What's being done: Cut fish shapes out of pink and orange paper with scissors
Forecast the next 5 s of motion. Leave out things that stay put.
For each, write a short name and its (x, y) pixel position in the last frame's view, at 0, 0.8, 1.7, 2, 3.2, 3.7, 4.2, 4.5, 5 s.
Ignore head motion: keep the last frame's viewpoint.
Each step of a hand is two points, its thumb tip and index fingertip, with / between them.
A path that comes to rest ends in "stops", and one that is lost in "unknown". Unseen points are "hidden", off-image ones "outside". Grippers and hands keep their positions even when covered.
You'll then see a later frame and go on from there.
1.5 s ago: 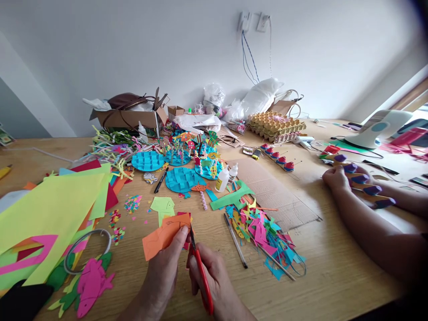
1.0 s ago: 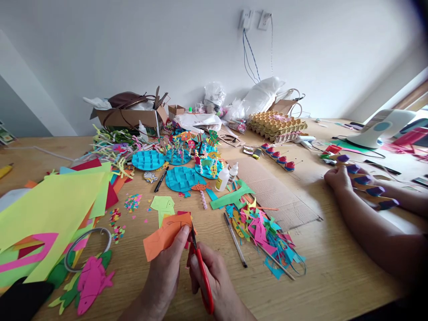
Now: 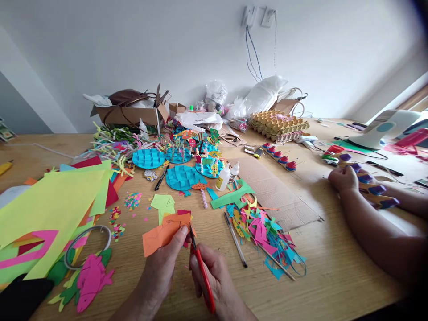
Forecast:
left hand: (183, 226)/(185, 226) (184, 229)/(186, 232) (187, 229)/(188, 231) (184, 230)/(188, 231) (181, 232)/(186, 240) (182, 233)/(186, 240) (181, 231)/(186, 238) (180, 233)/(184, 239) (179, 233)/(183, 245)
right hand: (190, 253)/(195, 274) (188, 257)/(196, 279) (192, 258)/(197, 280) (192, 260)/(198, 282) (189, 265)/(203, 286) (190, 264)/(201, 286) (189, 263)/(202, 286) (188, 263)/(200, 285) (186, 267)/(202, 287)

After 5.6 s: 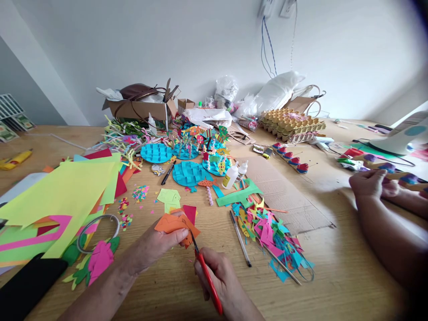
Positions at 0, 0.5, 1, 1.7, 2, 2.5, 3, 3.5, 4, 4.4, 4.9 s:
orange paper fish cutout: (177, 224) (178, 222) (180, 223) (181, 223) (181, 224) (182, 224) (182, 224) (189, 226) (195, 229) stops
red-handled scissors: (203, 264) (202, 263) (202, 263) (202, 262) (202, 262) (202, 262) (202, 262) (208, 266) (214, 268) stops
left hand: (187, 228)/(189, 238) (187, 228)/(188, 238) (189, 230)/(190, 232) (187, 229)/(188, 232) (189, 230)/(189, 232) (188, 230)/(189, 234) (189, 229)/(188, 234) (197, 224)/(190, 235) (203, 226)/(195, 238) stops
right hand: (192, 259)/(205, 281) (190, 262)/(207, 278) (192, 260)/(208, 279) (191, 261)/(206, 277) (192, 260)/(207, 277) (192, 261)/(207, 278) (193, 260)/(209, 276) (200, 252)/(201, 275) (204, 253)/(195, 272) (205, 252)/(194, 270) (205, 253)/(191, 268)

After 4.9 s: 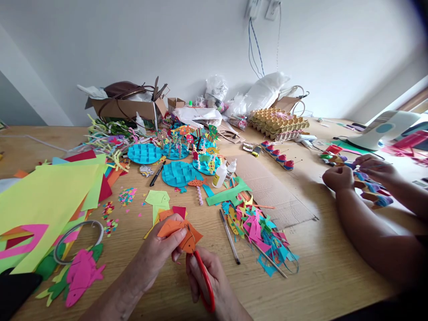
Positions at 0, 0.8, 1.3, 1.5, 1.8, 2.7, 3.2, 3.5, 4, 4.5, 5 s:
orange paper fish cutout: (182, 231) (177, 234) (171, 235) (170, 236) (171, 237) (171, 240) (174, 241) (186, 248) (185, 247) (186, 228) (177, 213)
red-handled scissors: (201, 269) (196, 267) (193, 265) (193, 266) (193, 265) (193, 267) (195, 268) (205, 276) (233, 261) (206, 225) (203, 216)
left hand: (189, 228)/(182, 241) (182, 229)/(177, 238) (180, 232)/(174, 241) (179, 232)/(173, 241) (182, 235)/(174, 244) (182, 238)/(173, 247) (185, 240)/(177, 248) (198, 247)/(189, 253) (196, 245)/(187, 246) (188, 238)/(189, 233) (178, 219)/(179, 217)
right hand: (191, 254)/(178, 271) (187, 255)/(190, 282) (185, 262)/(191, 285) (184, 263)/(191, 285) (184, 261)/(189, 283) (183, 262)/(192, 282) (185, 261)/(191, 283) (197, 268)/(198, 291) (218, 264)/(222, 273) (190, 236)/(197, 228) (183, 218)/(190, 211)

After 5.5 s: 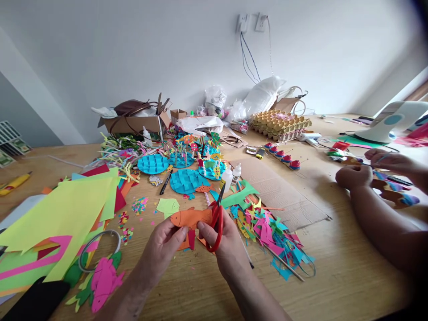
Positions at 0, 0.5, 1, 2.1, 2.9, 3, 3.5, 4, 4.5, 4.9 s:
orange paper fish cutout: (191, 218) (181, 210) (188, 210) (194, 219) (196, 221) (196, 222) (195, 224) (196, 219) (198, 222) (198, 226)
red-handled scissors: (217, 218) (219, 257) (203, 257) (213, 264) (214, 264) stops
left hand: (189, 226)/(193, 231) (178, 217)/(179, 225) (187, 217)/(191, 218) (193, 225)/(197, 227) (195, 226)/(197, 228) (195, 227)/(197, 229) (192, 222)/(191, 228) (196, 222)/(191, 215) (203, 230)/(203, 232) (209, 231)/(206, 225)
right hand: (198, 222)/(203, 216) (207, 247)/(215, 271) (192, 249)/(198, 273) (204, 260)/(219, 278) (202, 260)/(222, 277) (202, 260)/(222, 277) (204, 262)/(223, 278) (203, 257)/(217, 281) (209, 257)/(209, 279) (212, 257)/(204, 278)

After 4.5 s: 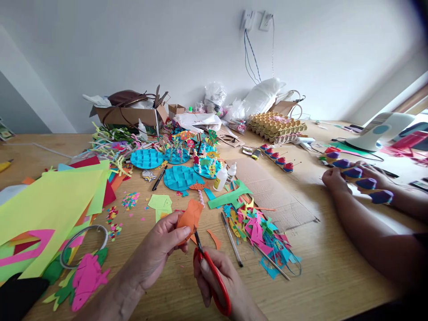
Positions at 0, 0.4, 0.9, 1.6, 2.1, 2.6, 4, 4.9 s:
orange paper fish cutout: (189, 220) (189, 224) (186, 226) (188, 228) (187, 229) (186, 232) (187, 234) (185, 236)
left hand: (194, 229)/(194, 231) (200, 230)/(197, 224) (196, 224)/(197, 217) (199, 225)/(201, 220) (197, 225)/(201, 220) (197, 227)/(201, 223) (195, 227)/(199, 227) (194, 226)/(198, 228)

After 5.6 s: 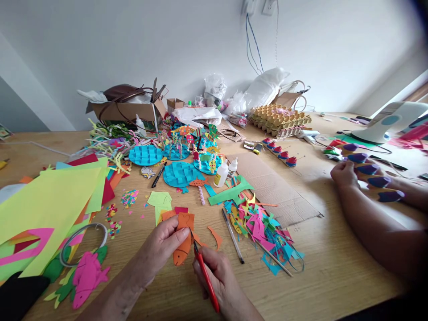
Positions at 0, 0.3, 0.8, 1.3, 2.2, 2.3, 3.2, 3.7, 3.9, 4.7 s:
orange paper fish cutout: (184, 237) (183, 237) (183, 239) (183, 240) (183, 242) (184, 242) (189, 243) (199, 245) (199, 245) (204, 245)
red-handled scissors: (202, 265) (201, 265) (201, 265) (201, 265) (201, 265) (201, 265) (205, 269) (213, 279) stops
left hand: (193, 227)/(198, 229) (192, 225)/(194, 232) (193, 228)/(193, 235) (192, 227)/(193, 235) (192, 228)/(191, 238) (193, 228)/(193, 238) (196, 225)/(192, 232) (196, 229)/(191, 238) stops
right hand: (192, 257)/(204, 277) (191, 258)/(203, 278) (193, 259)/(206, 279) (191, 260)/(203, 279) (192, 259)/(205, 276) (193, 259)/(204, 276) (195, 256)/(196, 276) (202, 257)/(188, 274) (203, 257)/(191, 277) (202, 256)/(189, 273)

